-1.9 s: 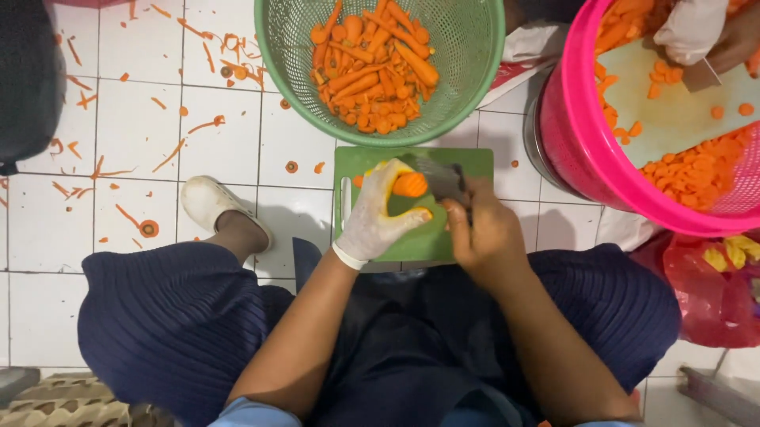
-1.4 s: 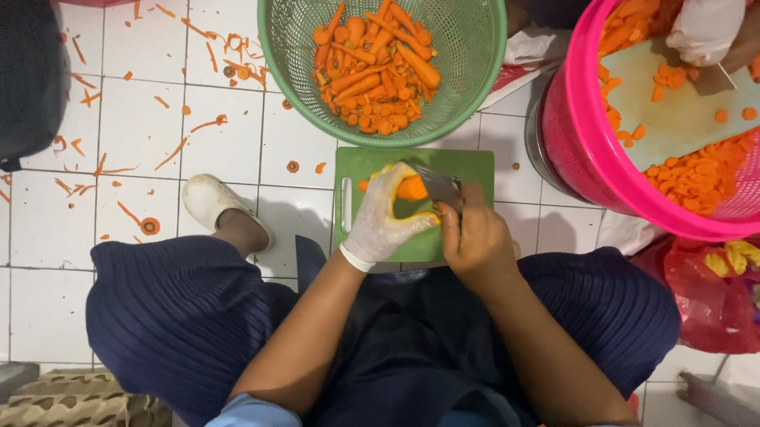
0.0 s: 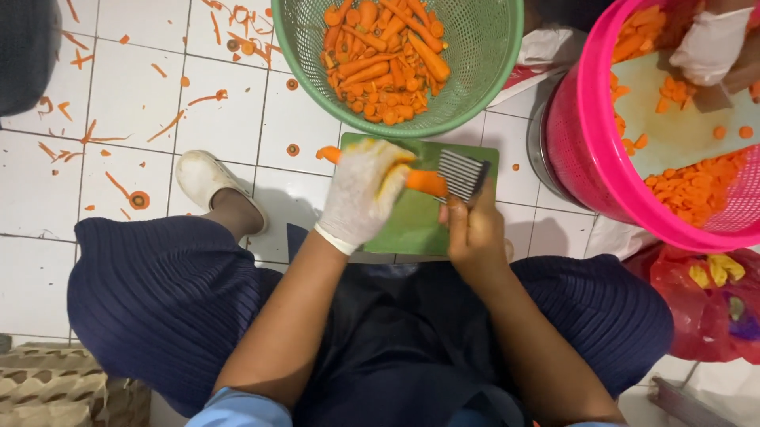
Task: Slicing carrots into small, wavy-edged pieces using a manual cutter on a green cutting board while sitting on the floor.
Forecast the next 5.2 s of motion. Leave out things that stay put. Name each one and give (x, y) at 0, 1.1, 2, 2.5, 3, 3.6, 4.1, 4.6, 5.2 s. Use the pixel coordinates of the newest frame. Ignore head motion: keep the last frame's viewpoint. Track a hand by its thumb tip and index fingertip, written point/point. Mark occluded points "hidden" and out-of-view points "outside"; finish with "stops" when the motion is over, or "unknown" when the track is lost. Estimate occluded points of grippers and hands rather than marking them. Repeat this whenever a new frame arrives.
peeled carrot: (386, 171) (388, 178) (392, 181) (391, 179) (386, 182) (385, 194) (386, 185) (386, 198) (386, 202)
metal crinkle cutter: (462, 176) (451, 169) (450, 171) (450, 164) (446, 171) (434, 181) (487, 165) (461, 188) (432, 180)
left hand: (415, 173)/(413, 171) (400, 165)/(400, 167) (399, 164)/(403, 179) (401, 162)/(402, 175) (404, 166)/(398, 182) (400, 175)/(395, 197) (410, 189)/(393, 185) (405, 202)/(406, 182) (410, 207)/(408, 192)
right hand: (454, 196)/(451, 189) (445, 196)/(442, 186) (440, 200)/(439, 188) (441, 191)/(438, 185) (447, 203)/(444, 194) (439, 213)/(446, 191) (492, 190)/(490, 175) (468, 208)/(470, 201) (439, 204)/(446, 196)

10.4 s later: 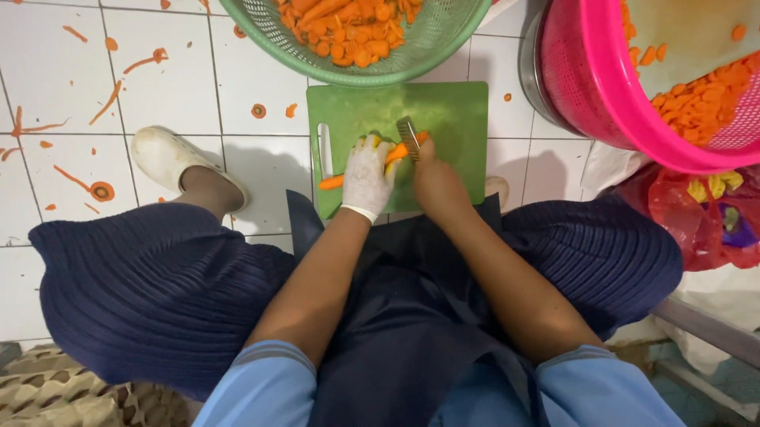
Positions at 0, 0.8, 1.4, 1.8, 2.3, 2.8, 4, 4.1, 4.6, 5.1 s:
metal crinkle cutter: (408, 138) (405, 138) (402, 140) (403, 139) (406, 135) (398, 137) (399, 139) (398, 137) (424, 137) (408, 147)
right hand: (427, 167)/(428, 149) (425, 173)/(428, 145) (414, 164)/(414, 154) (421, 170)/(421, 150) (422, 168)/(421, 149) (411, 163)/(410, 156) (417, 162)/(414, 155) (416, 163)/(412, 154) (432, 157)/(432, 144) (422, 168)/(431, 153)

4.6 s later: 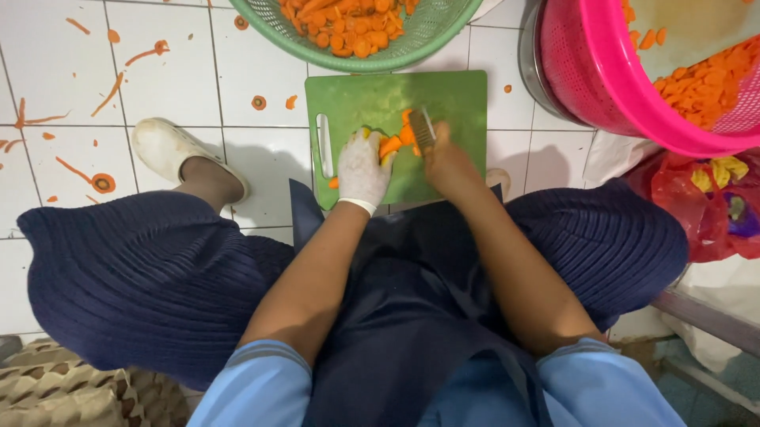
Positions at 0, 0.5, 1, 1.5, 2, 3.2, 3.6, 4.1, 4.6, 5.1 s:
metal crinkle cutter: (423, 130) (407, 140) (400, 140) (399, 137) (393, 133) (399, 134) (394, 132) (398, 136) stops
right hand: (430, 150)/(432, 137) (421, 162)/(430, 147) (417, 167)/(418, 153) (419, 164)/(421, 145) (411, 158)/(409, 150) (418, 158)/(418, 147) (415, 162)/(412, 148) (417, 159)/(416, 149) (413, 161)/(409, 152) (414, 160)/(415, 155)

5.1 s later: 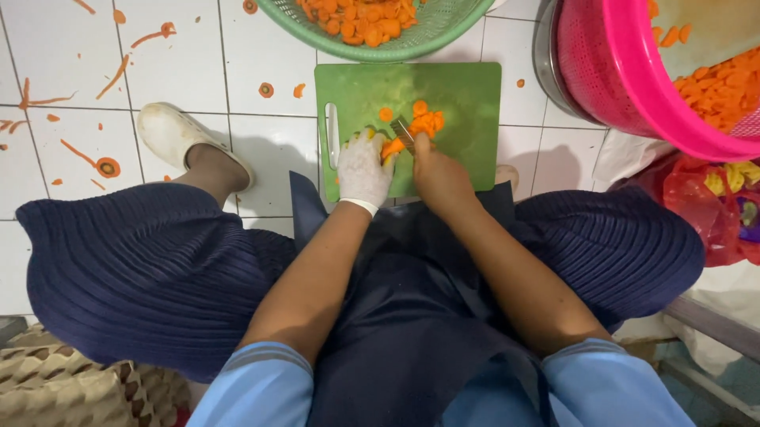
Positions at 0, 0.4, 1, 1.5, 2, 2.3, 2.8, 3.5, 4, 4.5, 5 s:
peeled carrot: (373, 160) (373, 162) (372, 158) (374, 156) (373, 159) (373, 153) (379, 139) (363, 129) (383, 142) stops
metal crinkle cutter: (404, 133) (398, 135) (402, 133) (404, 129) (395, 133) (410, 125) (432, 116) (411, 148) (418, 124) (411, 127) (411, 125)
left hand: (397, 157)/(385, 150) (397, 158)/(385, 151) (396, 157)/(386, 147) (396, 156)/(385, 150) (396, 156)/(384, 152) (396, 148)/(383, 141) (404, 138)/(393, 126) (374, 137)/(366, 124) (390, 153)/(387, 140) stops
right hand: (420, 157)/(421, 152) (415, 158)/(414, 152) (421, 157)/(421, 148) (420, 154)/(418, 149) (413, 156)/(410, 147) (422, 147)/(424, 139) (438, 138)/(442, 130) (429, 167)/(428, 152) (431, 148)/(435, 137) (430, 153)/(429, 137) (431, 154)/(427, 134)

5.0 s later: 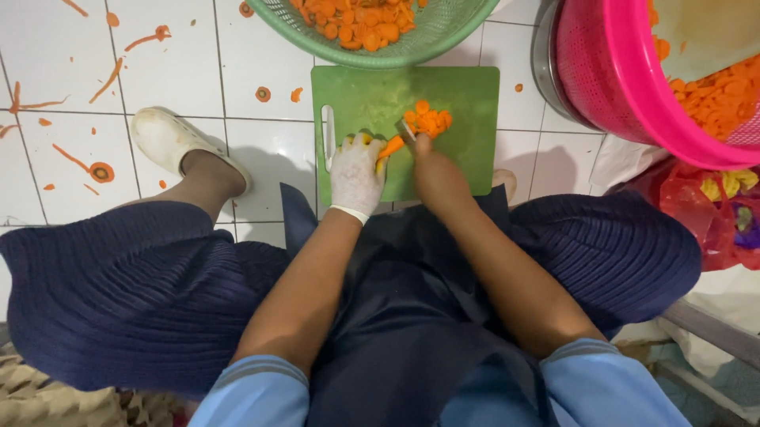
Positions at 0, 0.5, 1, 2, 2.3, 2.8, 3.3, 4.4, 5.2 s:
metal crinkle cutter: (406, 133) (402, 133) (403, 127) (399, 129) (394, 128) (396, 129) (397, 129) (390, 128) (411, 127)
right hand: (426, 162)/(423, 142) (421, 160)/(418, 144) (420, 158)/(420, 144) (414, 149)/(416, 147) (406, 153)/(404, 148) (414, 155)/(410, 146) (411, 154)/(411, 146) (406, 154)/(407, 146) (421, 146)/(423, 133)

